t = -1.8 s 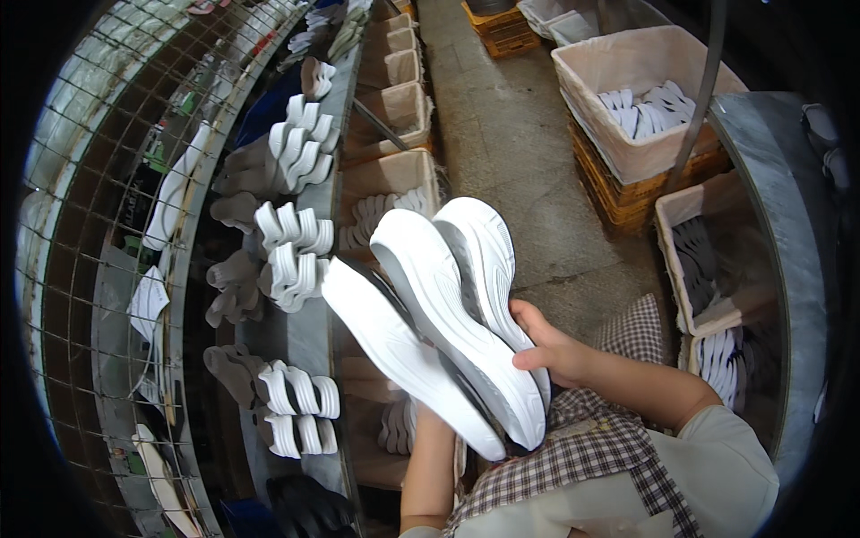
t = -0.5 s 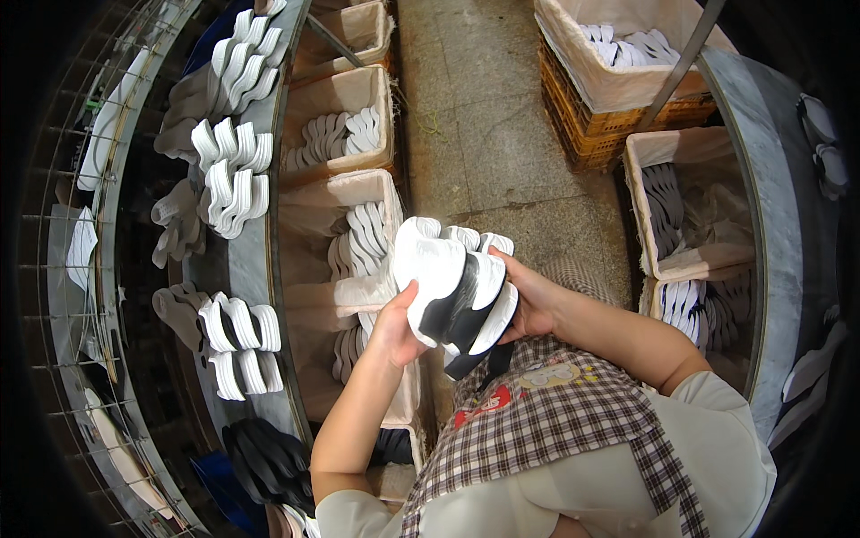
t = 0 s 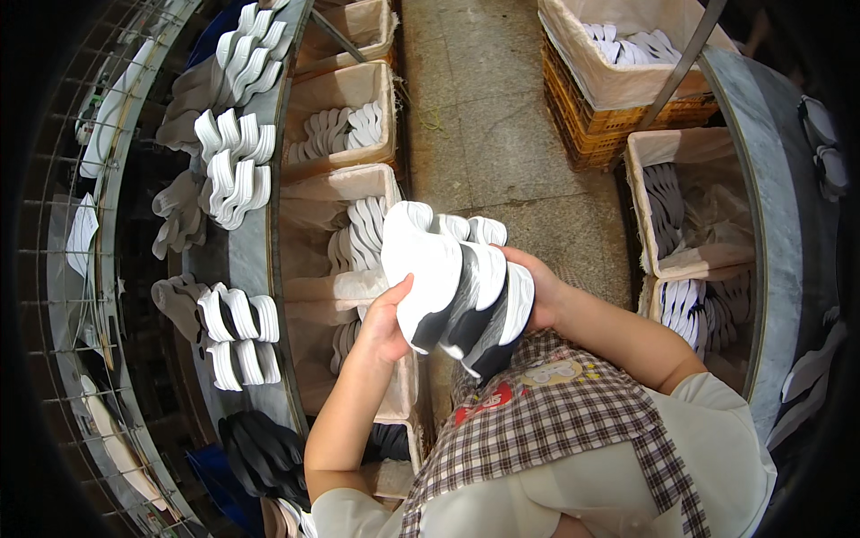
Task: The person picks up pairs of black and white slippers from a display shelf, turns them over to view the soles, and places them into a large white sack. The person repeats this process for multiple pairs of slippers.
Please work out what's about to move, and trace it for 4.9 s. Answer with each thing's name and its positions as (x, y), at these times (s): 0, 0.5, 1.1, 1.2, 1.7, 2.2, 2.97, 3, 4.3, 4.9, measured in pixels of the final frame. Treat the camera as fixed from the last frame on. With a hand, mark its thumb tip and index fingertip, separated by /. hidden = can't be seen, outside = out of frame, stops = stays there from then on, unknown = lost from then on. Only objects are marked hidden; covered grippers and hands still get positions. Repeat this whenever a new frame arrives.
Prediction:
bunch of three white and black soles: (454, 285) (457, 294) (462, 302) (462, 301) (440, 278) (408, 257) (378, 252) (377, 254) (409, 295) (406, 276)
left hand: (410, 274)/(436, 273) (418, 291)/(442, 291) (421, 293)/(445, 293) (421, 294)/(445, 294) (391, 278)/(430, 271) (383, 279)/(404, 256) (364, 255)/(385, 231) (363, 255)/(385, 231) (351, 298)/(375, 271) (398, 286)/(432, 267)
right hand: (492, 244)/(456, 267) (496, 257)/(471, 286) (496, 263)/(470, 289) (497, 263)/(471, 289) (473, 262)/(477, 248) (452, 278)/(465, 226) (449, 315)/(461, 230) (449, 316)/(461, 230) (496, 235)/(453, 225) (470, 348)/(443, 289)

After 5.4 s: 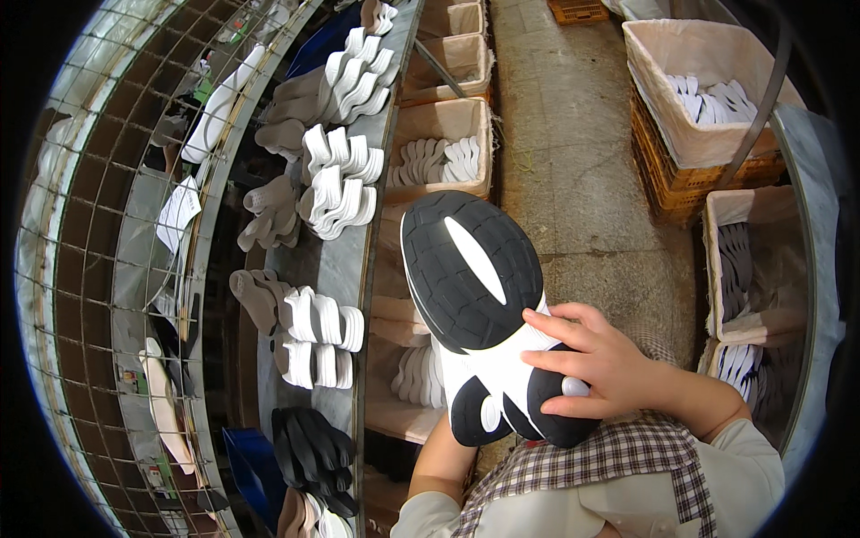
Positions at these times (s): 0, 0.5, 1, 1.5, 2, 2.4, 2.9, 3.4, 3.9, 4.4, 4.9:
bunch of three white and black soles: (490, 323) (489, 320) (464, 349) (511, 314) (521, 318) (526, 316) (517, 318) (487, 313) (465, 321) (513, 318) (585, 393)
bunch of two white and black soles: (313, 316) (313, 316) (313, 316) (313, 316) (313, 316) (313, 316) (313, 316) (311, 310) (281, 322) (476, 347) (578, 429)
left hand: (496, 330)/(530, 318) (492, 338)/(527, 328) (452, 330)/(494, 319) (468, 318)/(505, 302) (487, 326)/(517, 307) (486, 327)/(509, 307) (486, 307)/(492, 290) (341, 321)/(289, 306) (316, 349)/(252, 342) (555, 432)/(535, 389) (504, 450)/(516, 405)
right hand: (546, 408)/(528, 357) (546, 399)/(541, 305) (668, 305)/(595, 257) (579, 342)/(563, 280) (606, 332)/(568, 284) (596, 314)/(560, 279) (569, 318)/(548, 279) (517, 295)/(489, 310) (481, 298)/(471, 297) (523, 309)/(510, 329) (561, 388)/(566, 408)

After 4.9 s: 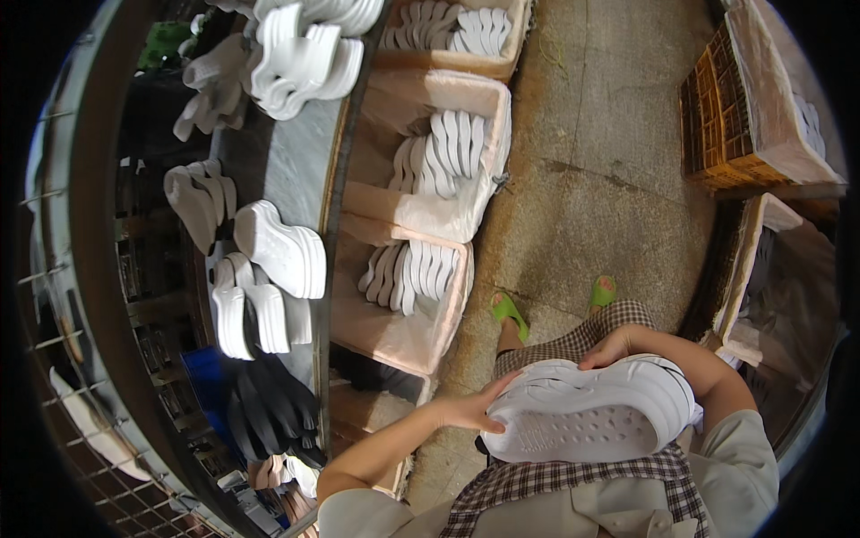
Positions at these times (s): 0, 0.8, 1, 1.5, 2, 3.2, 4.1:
bunch of three white and black soles: (598, 377) (477, 329) (406, 307) (345, 267) (352, 262) hidden (361, 251)
bunch of two white and black soles: (585, 424) (420, 366) (379, 339) (327, 255) (341, 244) stops
left hand: (499, 434)/(517, 372) (456, 425)/(452, 414) (405, 374)/(395, 372) (339, 282)/(319, 279) (349, 267)/(337, 269) (383, 246)/(365, 236) (491, 335)/(483, 305)
right hand: (571, 360)/(567, 377) (492, 276)/(493, 291) (424, 271)/(425, 271) (394, 267)/(391, 263) (491, 272)/(490, 266) (487, 269)/(488, 266) (529, 306)/(527, 297)

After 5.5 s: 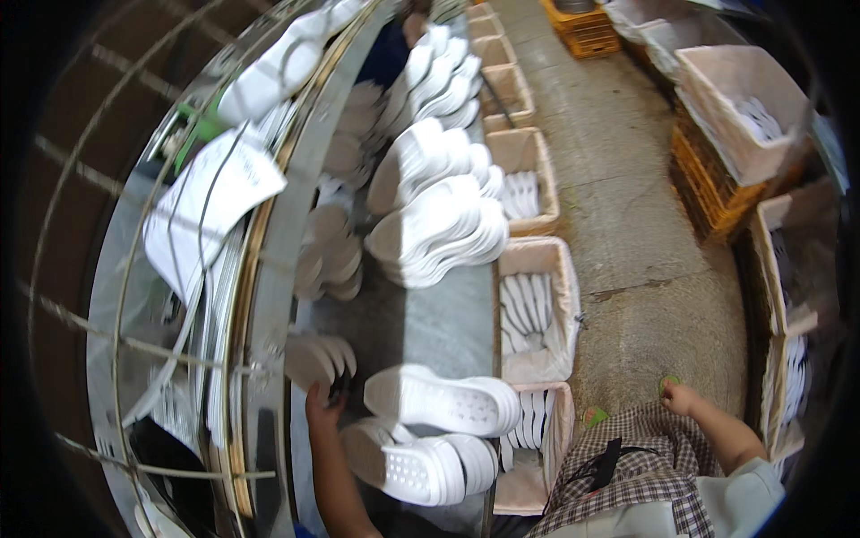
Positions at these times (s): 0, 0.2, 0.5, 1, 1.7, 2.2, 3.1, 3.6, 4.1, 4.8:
bunch of three white and black soles: (320, 363) (317, 361) (302, 356) (326, 364) (630, 371) (655, 391) (648, 360) (641, 360) (642, 359) (643, 347)
left hand: (312, 380)/(322, 379) (316, 373)/(328, 376) (301, 373)/(310, 372) (335, 454)/(346, 435) (696, 411)/(659, 385) (673, 377)/(680, 378) (676, 379)/(676, 358) (688, 381)/(685, 353) (681, 392)/(683, 359) (695, 381)/(687, 348)
right hand: (665, 404)/(664, 398) (677, 406)/(677, 402) (693, 407)/(695, 403) (624, 353)/(617, 331) (748, 351)/(704, 344) (740, 343)/(708, 374) (772, 353)/(726, 320) (776, 331)/(732, 314) (785, 342)/(735, 329) (765, 376)/(731, 339)

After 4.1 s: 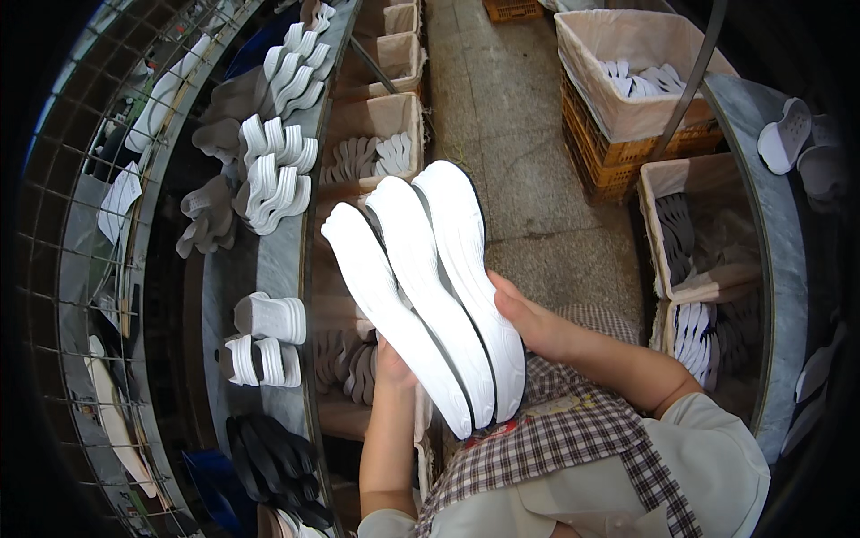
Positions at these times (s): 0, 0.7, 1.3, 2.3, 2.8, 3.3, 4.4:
bunch of three white and black soles: (427, 296) (428, 288) (414, 292) (433, 321) (434, 319) (426, 316) (377, 314)
left hand: (408, 321)/(424, 294) (416, 313)/(421, 283) (401, 322)/(401, 295) (401, 323)/(412, 304) (398, 324)/(410, 307) (390, 313)/(406, 295) (381, 334)/(409, 303)
right hand: (491, 289)/(467, 271) (489, 324)/(476, 281) (486, 359)/(473, 286) (500, 288)/(469, 287) (506, 323)/(472, 297) (499, 324)/(472, 291) (443, 388)/(424, 315)

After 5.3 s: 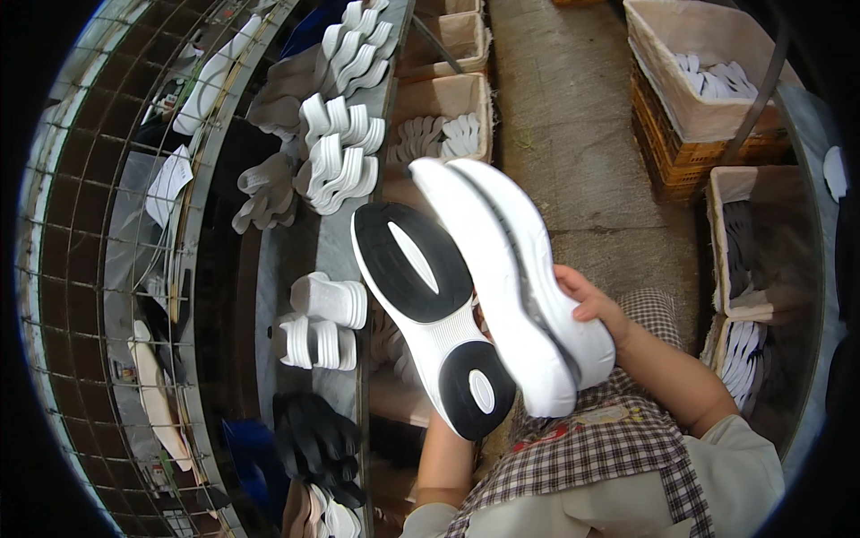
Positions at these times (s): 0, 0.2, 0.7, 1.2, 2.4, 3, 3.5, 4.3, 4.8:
bunch of three white and black soles: (490, 303) (504, 300) (512, 302) (498, 313) (531, 319) (507, 381) (415, 363) (452, 362) (449, 359)
bunch of two white and black soles: (309, 342) (309, 342) (309, 342) (309, 342) (382, 404) (499, 330) (392, 337) (421, 343) (421, 343)
left hand: (422, 326)/(457, 293) (411, 329)/(441, 290) (409, 342)/(436, 299) (473, 333)/(462, 298) (391, 446)/(376, 416) (481, 392)/(483, 386) (397, 367)/(381, 351) (445, 376)/(430, 361) (445, 371)/(425, 358)
right hand: (568, 315)/(532, 266) (597, 302)/(540, 265) (597, 309)/(542, 276) (542, 328)/(521, 290) (543, 309)/(520, 317) (499, 367)/(506, 355) (427, 370)/(431, 347) (490, 434)/(488, 430) (537, 400)/(537, 396)

